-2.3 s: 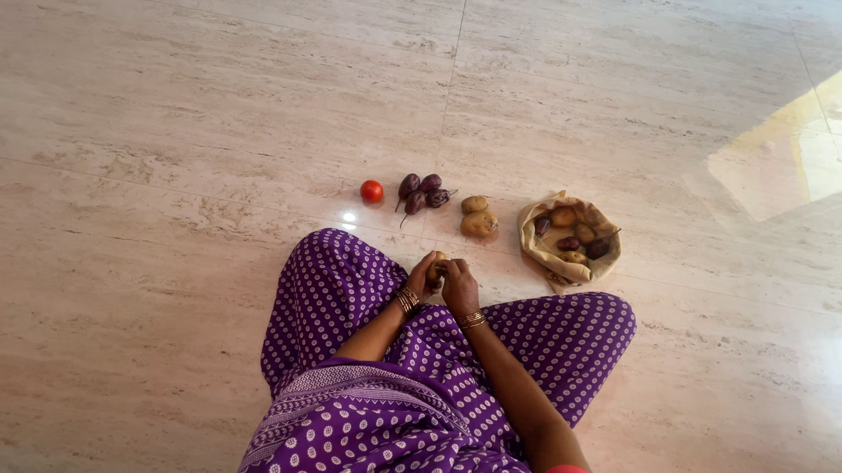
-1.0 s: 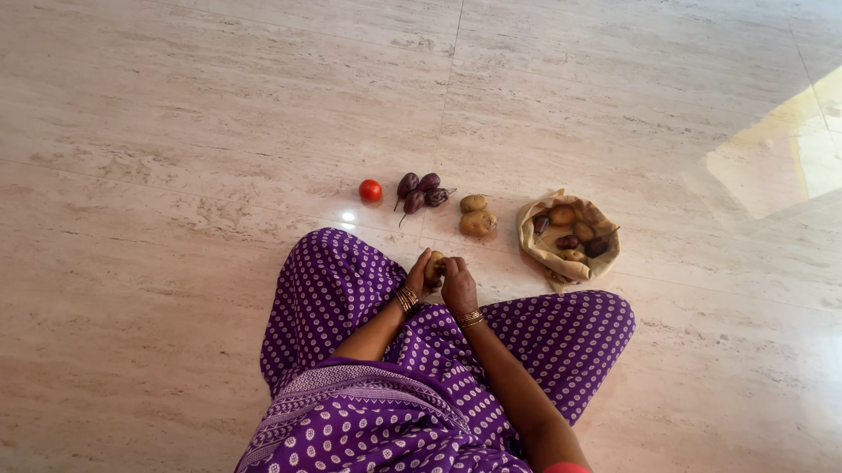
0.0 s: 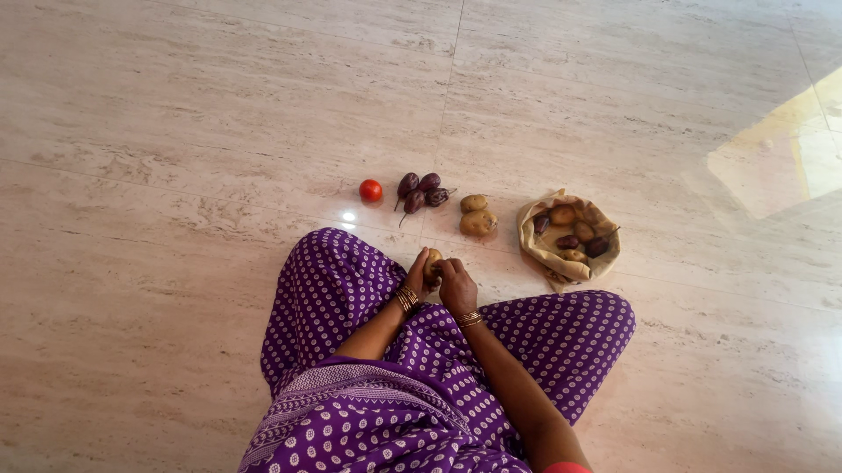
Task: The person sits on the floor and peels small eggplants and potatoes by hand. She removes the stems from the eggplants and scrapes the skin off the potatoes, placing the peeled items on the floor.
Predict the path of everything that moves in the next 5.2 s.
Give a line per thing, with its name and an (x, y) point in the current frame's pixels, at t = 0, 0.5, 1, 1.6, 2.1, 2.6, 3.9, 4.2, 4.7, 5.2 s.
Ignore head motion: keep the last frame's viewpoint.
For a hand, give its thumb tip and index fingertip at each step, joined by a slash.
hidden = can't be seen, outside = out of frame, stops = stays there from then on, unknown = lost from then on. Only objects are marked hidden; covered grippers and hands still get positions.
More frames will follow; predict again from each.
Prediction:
right hand: (442, 272)/(440, 265) (442, 272)/(439, 265) (443, 271)/(441, 265) (457, 264)/(454, 257) (458, 265)/(455, 257) (458, 264)/(454, 257) (460, 262)/(455, 257) (458, 263)/(455, 258) (457, 264)/(453, 259) (452, 266)/(448, 260)

